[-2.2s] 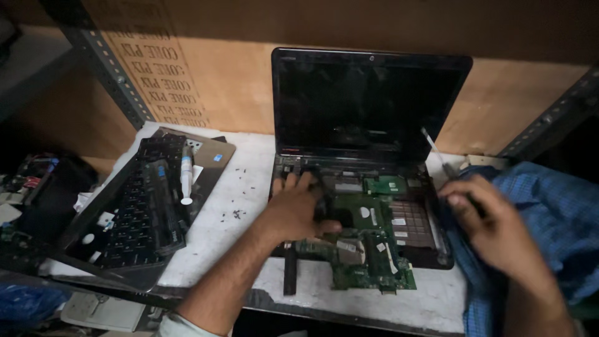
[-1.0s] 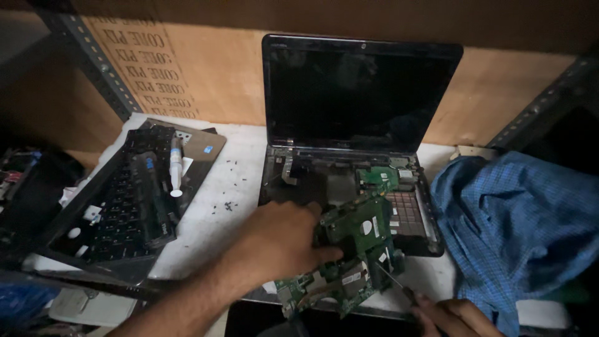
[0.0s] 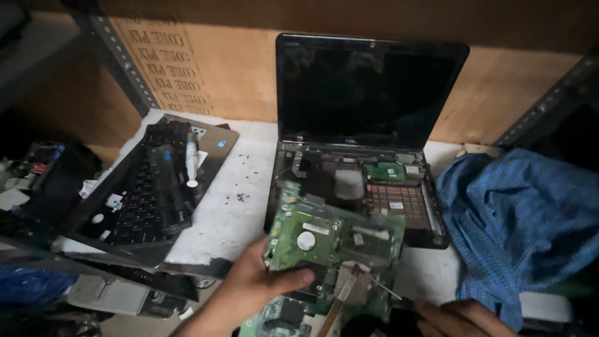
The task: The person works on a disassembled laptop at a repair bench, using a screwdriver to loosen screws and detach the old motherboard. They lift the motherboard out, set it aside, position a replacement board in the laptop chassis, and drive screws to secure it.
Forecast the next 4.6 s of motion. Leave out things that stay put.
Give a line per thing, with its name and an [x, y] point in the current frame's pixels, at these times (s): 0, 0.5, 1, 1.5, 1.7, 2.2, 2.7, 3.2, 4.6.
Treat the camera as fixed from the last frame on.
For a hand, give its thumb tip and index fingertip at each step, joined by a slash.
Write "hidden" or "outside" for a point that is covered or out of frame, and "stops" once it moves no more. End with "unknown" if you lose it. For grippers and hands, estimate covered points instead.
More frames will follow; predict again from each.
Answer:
green laptop motherboard: [328, 271] [328, 244] [327, 225] [324, 228] [323, 232] [339, 234] [333, 239] [334, 246] [319, 251]
dark-handled screwdriver: [410, 304] [382, 287] [375, 272] [378, 269] [373, 265] [388, 270] hidden hidden hidden
left hand: [312, 275]/[312, 242] [318, 272]/[298, 238] [319, 259]/[298, 228] [320, 255]/[304, 231] [321, 259]/[303, 234] [330, 269]/[316, 250] [325, 272]/[306, 244] [323, 276]/[297, 253] [316, 286]/[289, 260]
right hand: [424, 318]/[423, 305] [404, 302]/[417, 313] [392, 287]/[397, 285] [393, 289]/[389, 282] [397, 296]/[380, 269] [408, 305]/[391, 279] [408, 332]/[384, 274] outside/[390, 297] [401, 327]/[366, 283]

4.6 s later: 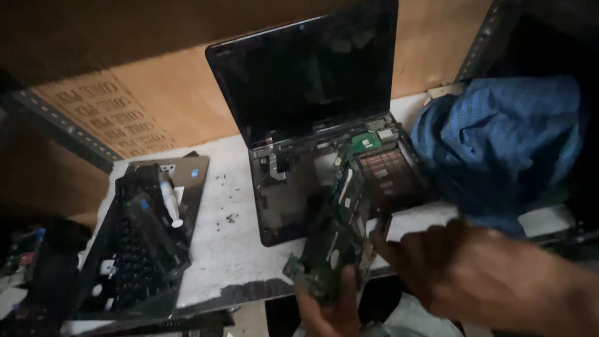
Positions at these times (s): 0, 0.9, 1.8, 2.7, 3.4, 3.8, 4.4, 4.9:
green laptop motherboard: [339, 234] [343, 235] [334, 228] [323, 162] [336, 174] [364, 155] [390, 137] [382, 142]
dark-handled screwdriver: hidden hidden [421, 121] [422, 100] hidden hidden hidden hidden
left hand: [347, 268]/[313, 253] [349, 273]/[326, 256] [312, 236]/[296, 222] [341, 140]/[330, 117] [360, 143]/[358, 120] [400, 116]/[391, 87] [449, 73]/[430, 40] [436, 88]/[426, 57]
right hand: [442, 281]/[395, 250] [448, 290]/[400, 254] [431, 145]/[408, 120] [421, 120]/[415, 110] [418, 132]/[418, 129] [417, 131]/[416, 118] [410, 124]/[412, 113] [410, 128]/[412, 118]

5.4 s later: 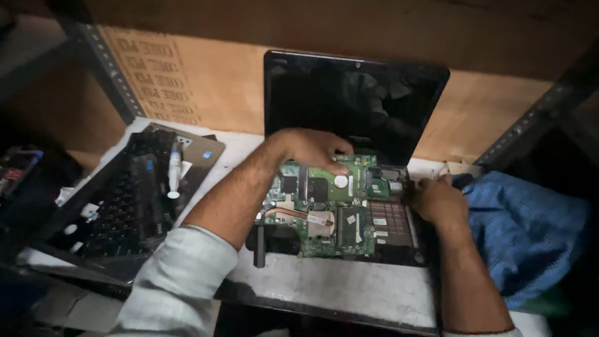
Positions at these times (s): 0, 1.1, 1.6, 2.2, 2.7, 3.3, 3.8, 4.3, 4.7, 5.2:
green laptop motherboard: [316, 204] [320, 219] [314, 215] [314, 215] [314, 215] [314, 215] [314, 215] [314, 215] [320, 219] [316, 214]
dark-handled screwdriver: hidden hidden hidden hidden [419, 155] [364, 186] [361, 188] [383, 177] [398, 165] [420, 210]
tiny black screw: hidden hidden hidden hidden hidden [314, 172] [309, 170] [333, 153] [351, 140] hidden
left hand: [350, 180]/[353, 166] [337, 180]/[346, 171] [222, 200]/[229, 197] [210, 192]/[214, 191] [244, 160]/[238, 160] [306, 174]/[308, 168] [303, 174]/[304, 167] [315, 187]/[313, 149] [330, 206]/[314, 179] [333, 208]/[320, 170]
right hand: [407, 192]/[420, 185] [416, 200]/[421, 195] [435, 170]/[441, 167] [462, 162]/[454, 170] [422, 168]/[426, 166] [377, 195]/[380, 187] [369, 199]/[368, 184] [396, 180]/[398, 166] [408, 175]/[440, 157] [435, 217]/[441, 218]

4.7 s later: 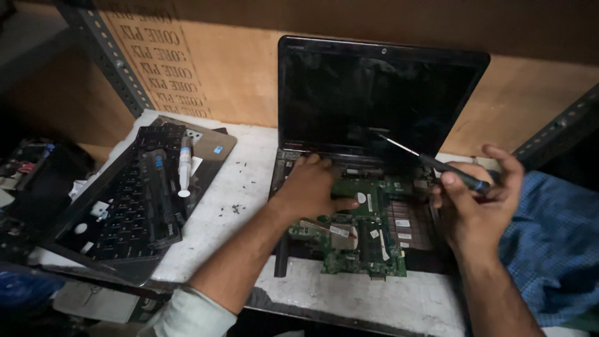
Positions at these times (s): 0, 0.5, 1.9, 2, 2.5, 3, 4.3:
green laptop motherboard: [344, 223] [344, 221] [348, 222] [348, 222] [346, 222] [347, 232] [344, 235]
dark-handled screwdriver: [435, 164] [467, 219] [420, 222] [420, 222] [394, 197] [389, 163] [411, 159]
left hand: [355, 208]/[336, 177] [362, 213]/[347, 170] [368, 221]/[353, 171] [369, 222]/[352, 171] [362, 218]/[350, 169] [363, 219]/[350, 179] [221, 195]/[230, 188]
right hand: [448, 176]/[487, 155] [483, 226]/[497, 231] [413, 246]/[458, 241] [423, 251]/[453, 236] [399, 216]/[403, 208] [382, 176]/[397, 129] [402, 161]/[441, 131]

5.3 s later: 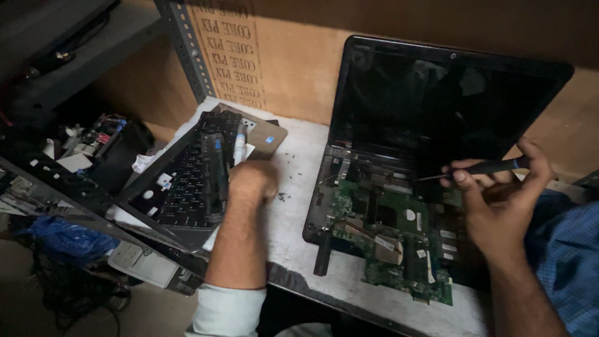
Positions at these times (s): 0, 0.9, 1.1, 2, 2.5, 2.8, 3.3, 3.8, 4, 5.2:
dark-handled screwdriver: [473, 170] [448, 189] [434, 194] [441, 194] [452, 190] [459, 188] [483, 173] [493, 204] [473, 200] [454, 190]
tiny black screw: hidden hidden [375, 175] [386, 174] [393, 174] [397, 171] [423, 182] hidden hidden hidden
left hand: [265, 199]/[262, 189] [367, 164]/[370, 173] [370, 165]/[371, 177] [378, 166]/[385, 176] [386, 171]/[389, 180] [384, 173]/[391, 176] [398, 224]/[387, 185] [403, 228]/[402, 177] [405, 228]/[402, 176] [406, 232]/[401, 179]
right hand: [463, 171]/[512, 143] [442, 195]/[490, 197] [431, 199]/[472, 200] [431, 198]/[478, 195] [441, 193]/[491, 187] [450, 190]/[519, 177] [467, 173]/[530, 153] [469, 203]/[539, 194] [460, 203]/[516, 192] [444, 203]/[483, 180]

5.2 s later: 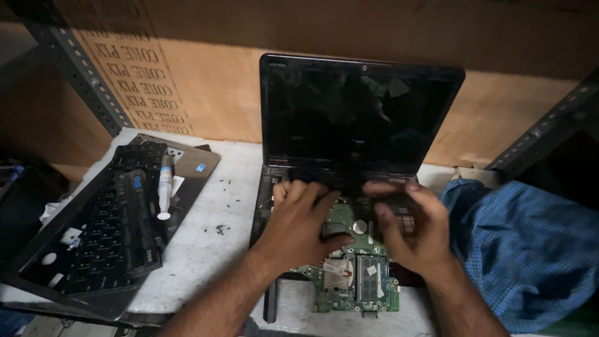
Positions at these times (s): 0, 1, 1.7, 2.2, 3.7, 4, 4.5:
dark-handled screwdriver: [384, 198] [380, 194] [379, 191] [397, 178] [400, 178] [398, 181] [395, 181]
left hand: [349, 245]/[336, 192] [349, 244]/[336, 193] [348, 242]/[335, 193] [344, 244]/[330, 201] [218, 179]/[219, 179] [225, 168]/[224, 166] [219, 197]/[227, 193]
right hand: [378, 211]/[406, 187] [376, 208]/[395, 182] [372, 208]/[395, 177] [383, 187]/[427, 153] [386, 178]/[433, 151] [385, 183]/[429, 153] [381, 184]/[424, 153]

